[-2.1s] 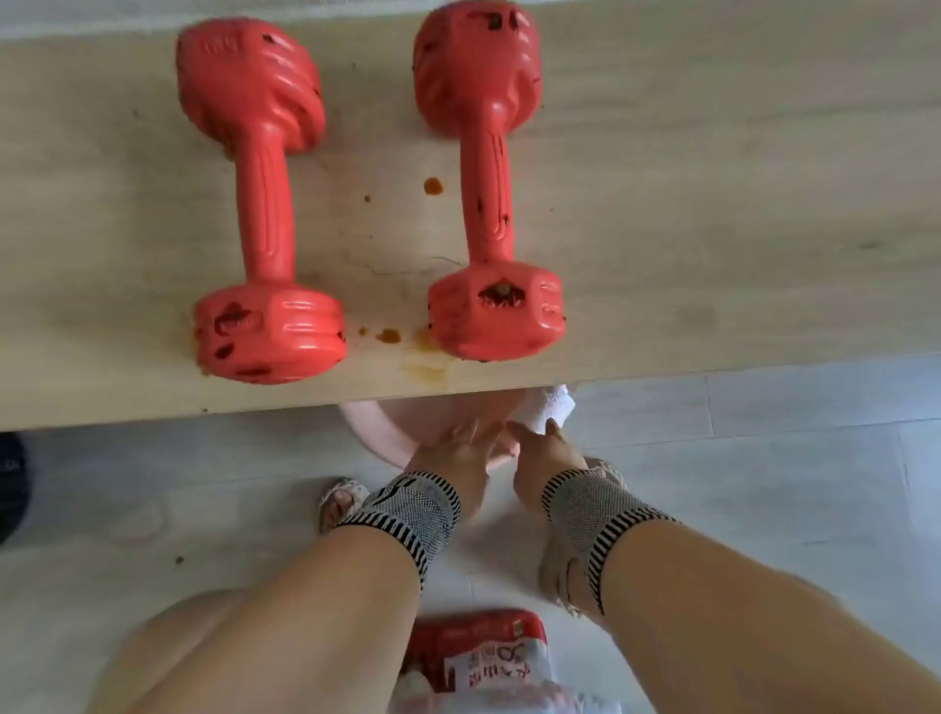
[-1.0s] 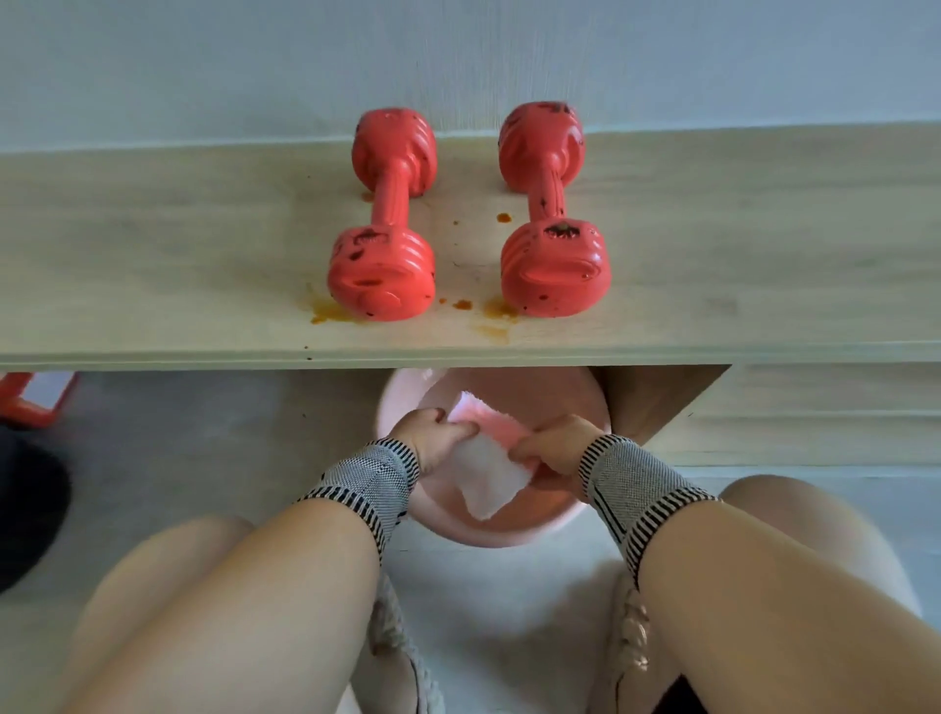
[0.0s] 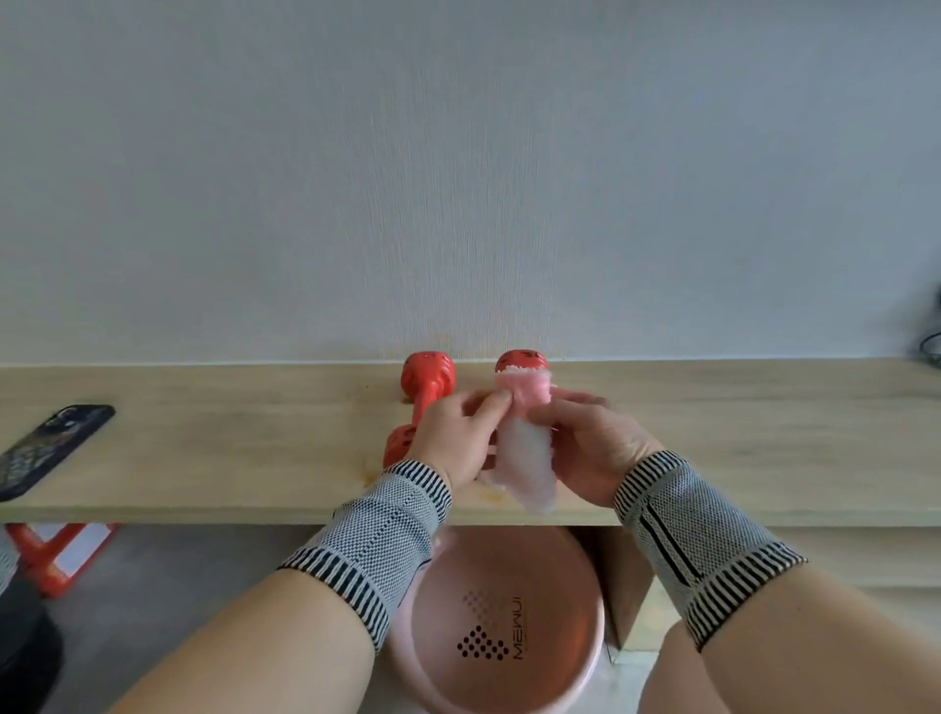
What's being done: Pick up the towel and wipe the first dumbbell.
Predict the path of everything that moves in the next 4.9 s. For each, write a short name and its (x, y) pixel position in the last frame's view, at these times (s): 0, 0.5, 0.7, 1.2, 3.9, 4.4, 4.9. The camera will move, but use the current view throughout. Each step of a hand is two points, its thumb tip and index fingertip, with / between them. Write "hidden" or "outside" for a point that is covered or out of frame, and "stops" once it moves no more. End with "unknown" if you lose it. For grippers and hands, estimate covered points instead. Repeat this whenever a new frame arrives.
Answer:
pink and white towel: (523, 437) (567, 430) (569, 431) (621, 443) (566, 427) stops
left hand: (504, 388)/(512, 402) (562, 385)/(567, 401) (558, 393)/(562, 390) (500, 431)/(494, 405) (503, 395)/(504, 397) stops
right hand: (519, 418)/(501, 405) (574, 401)/(549, 389) (570, 393)/(582, 388) (638, 408)/(622, 395) (534, 404)/(522, 398) (532, 410)/(524, 405) (529, 411)/(526, 404)

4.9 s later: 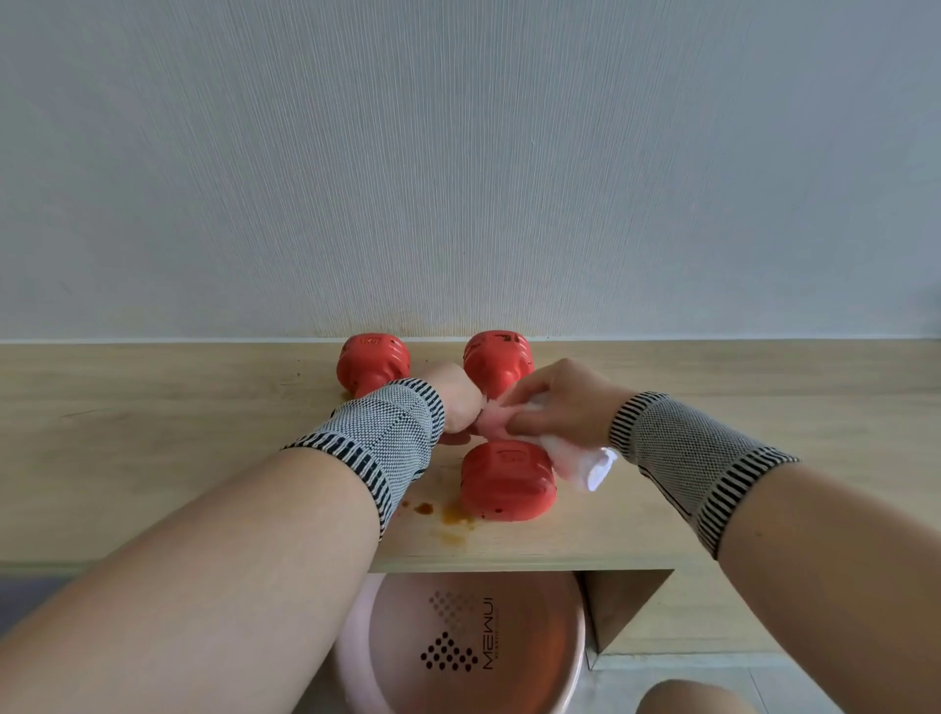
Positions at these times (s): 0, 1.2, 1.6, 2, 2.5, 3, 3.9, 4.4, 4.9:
pink and white towel: (553, 443) (559, 419) (558, 416) (599, 442) (573, 448) (564, 457) (557, 441) (550, 456) (543, 455)
red dumbbell: (503, 418) (526, 422) (525, 424) (526, 425) (518, 425) (505, 424) (506, 425) (487, 427) (490, 428)
left hand: (472, 395)/(476, 394) (535, 434)/(529, 433) (503, 429)/(523, 427) (562, 439)/(523, 433) (487, 430)/(509, 423) (470, 431)/(491, 430) (502, 433)/(511, 427) (468, 433)/(487, 429) (472, 431)/(486, 427)
right hand: (501, 422)/(497, 411) (524, 380)/(537, 391) (523, 378)/(532, 373) (561, 404)/(570, 407) (525, 426)/(523, 419) (513, 440)/(516, 432) (507, 406)/(523, 410) (500, 429)/(517, 429) (494, 426)/(489, 424)

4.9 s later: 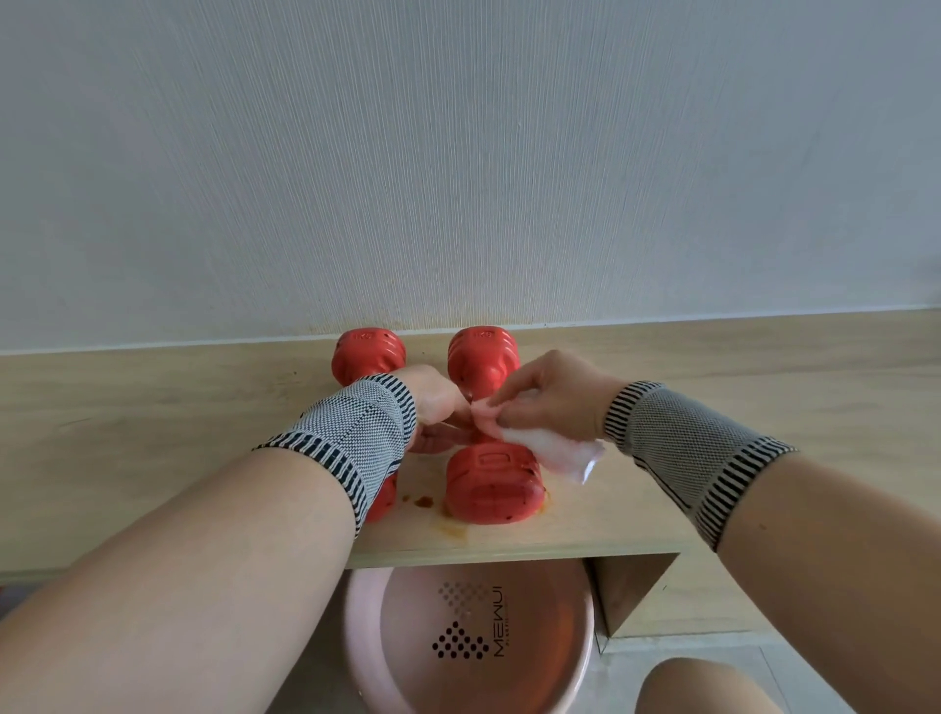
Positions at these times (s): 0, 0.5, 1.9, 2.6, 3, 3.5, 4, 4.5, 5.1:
pink and white towel: (541, 443) (554, 436) (548, 410) (559, 429) (543, 415) (567, 449) (563, 428) (535, 428) (519, 423)
red dumbbell: (488, 418) (489, 417) (510, 412) (500, 419) (500, 417) (492, 419) (489, 348) (455, 344) (441, 342)
left hand: (470, 423)/(484, 417) (510, 425)/(490, 424) (516, 418)/(515, 416) (484, 408)/(499, 406) (487, 402)/(499, 406) (505, 409)/(505, 413) (494, 333)/(507, 337) (471, 309)/(470, 310) (459, 313)/(456, 309)
right hand: (491, 416)/(486, 415) (504, 406)/(513, 406) (508, 364)/(520, 372) (509, 400)/(519, 401) (498, 372)/(516, 380) (512, 432)/(513, 425) (504, 390)/(520, 398) (494, 376)/(508, 381) (485, 368)/(498, 374)

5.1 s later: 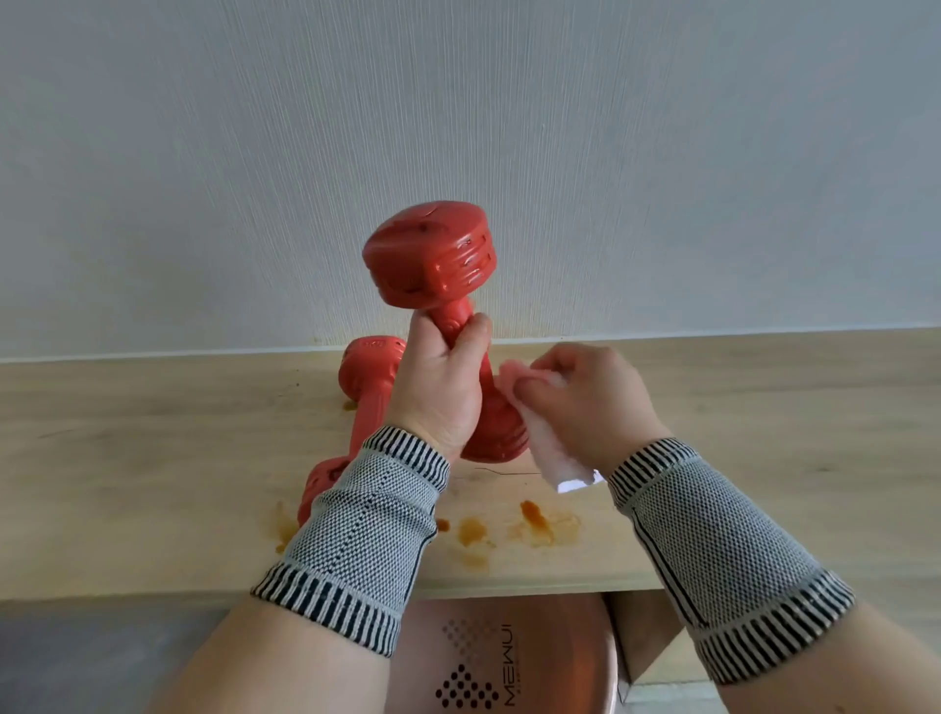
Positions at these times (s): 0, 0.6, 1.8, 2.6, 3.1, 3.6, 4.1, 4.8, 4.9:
pink and white towel: (547, 436) (539, 443) (526, 476) (545, 453) (562, 456) (561, 459) (571, 439) (543, 422) (527, 409)
red dumbbell: (465, 345) (457, 352) (435, 359) (425, 377) (444, 384) (444, 388) (393, 371) (394, 352) (384, 356)
left hand: (486, 311)/(480, 310) (485, 319)/(474, 324) (460, 323)/(457, 326) (460, 327)/(448, 354) (450, 314)/(450, 328) (454, 320)/(453, 346) (390, 304)/(378, 318) (370, 294)/(388, 301) (361, 305)/(377, 315)
right hand: (510, 375)/(523, 382) (498, 382)/(512, 391) (460, 430)/(475, 425) (481, 391)/(502, 410) (495, 401)/(506, 414) (492, 413)/(502, 423) (528, 376)/(517, 404) (515, 353)/(503, 386) (501, 354)/(493, 381)

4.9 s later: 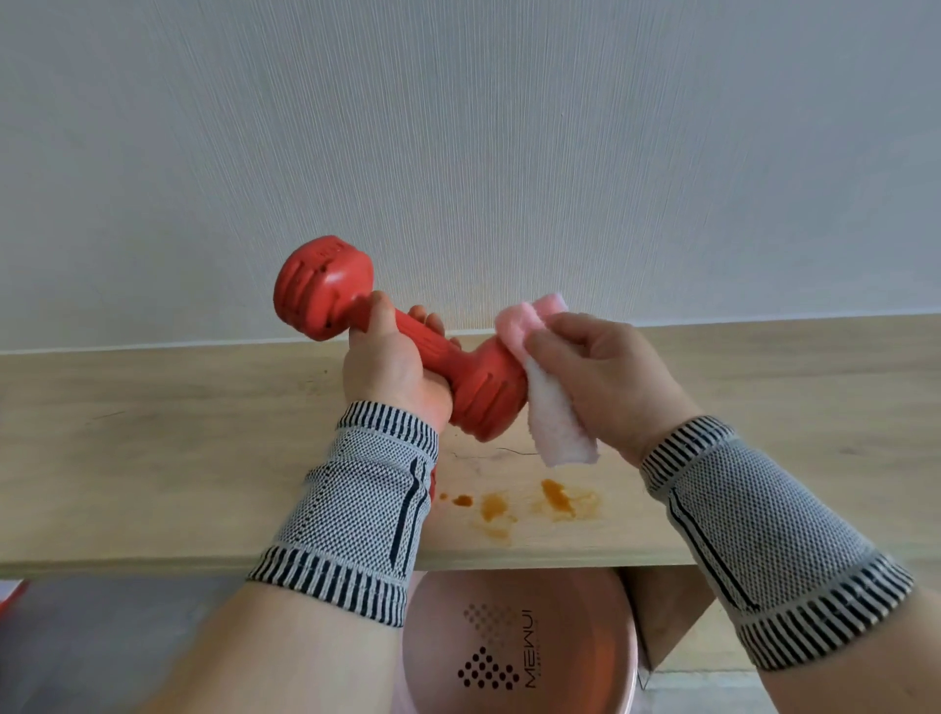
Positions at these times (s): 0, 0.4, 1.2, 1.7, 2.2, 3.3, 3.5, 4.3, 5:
pink and white towel: (548, 384) (542, 393) (545, 390) (519, 400) (524, 419) (534, 405) (538, 397) (535, 399) (509, 377)
red dumbbell: (410, 339) (394, 340) (403, 333) (382, 340) (387, 343) (398, 356) (395, 359) (391, 350) (386, 336)
left hand: (389, 289)/(404, 300) (379, 298)/(395, 312) (387, 280)/(400, 298) (370, 295)/(381, 306) (389, 315)/(384, 316) (397, 316)/(418, 336) (397, 323)/(409, 330) (391, 316)/(397, 330) (390, 302)/(394, 310)
right hand: (524, 332)/(516, 357) (511, 339)/(509, 336) (523, 326)/(523, 348) (485, 358)/(498, 357) (478, 389)/(486, 381) (487, 369)/(497, 372) (502, 344)/(513, 361) (499, 356)/(501, 363) (508, 379)/(482, 390)

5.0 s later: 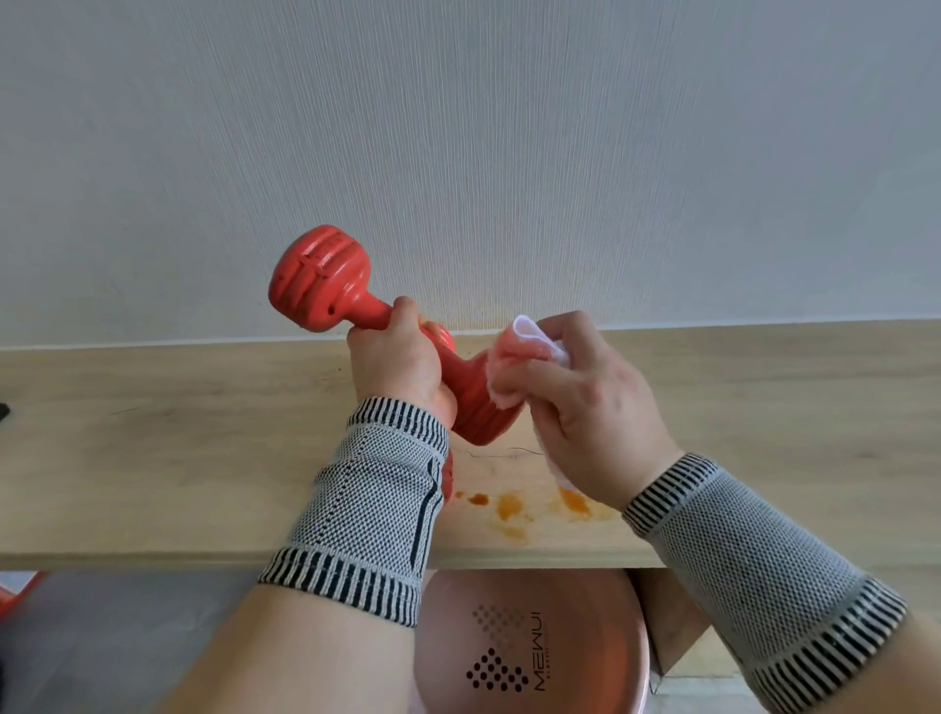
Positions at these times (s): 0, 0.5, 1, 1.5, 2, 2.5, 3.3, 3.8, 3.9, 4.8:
pink and white towel: (529, 375) (529, 386) (558, 382) (525, 388) (519, 394) (552, 389) (538, 406) (556, 395) (566, 385) (553, 406)
red dumbbell: (404, 334) (412, 340) (413, 341) (396, 344) (392, 348) (408, 345) (398, 353) (390, 351) (399, 346) (402, 356)
left hand: (409, 300)/(412, 308) (415, 308)/(422, 317) (419, 306)/(424, 316) (399, 307)/(406, 319) (395, 310)/(403, 324) (412, 310)/(418, 323) (399, 276)/(396, 317) (397, 291)/(388, 315) (400, 286)/(393, 310) (411, 301)/(398, 326)
right hand: (529, 378)/(502, 388) (526, 379)/(504, 398) (545, 358)/(511, 351) (528, 379)/(502, 377) (516, 373)/(496, 382) (552, 358)/(520, 352) (533, 376)/(501, 381) (544, 354)/(508, 350) (553, 350)/(527, 333) (545, 373)/(508, 380)

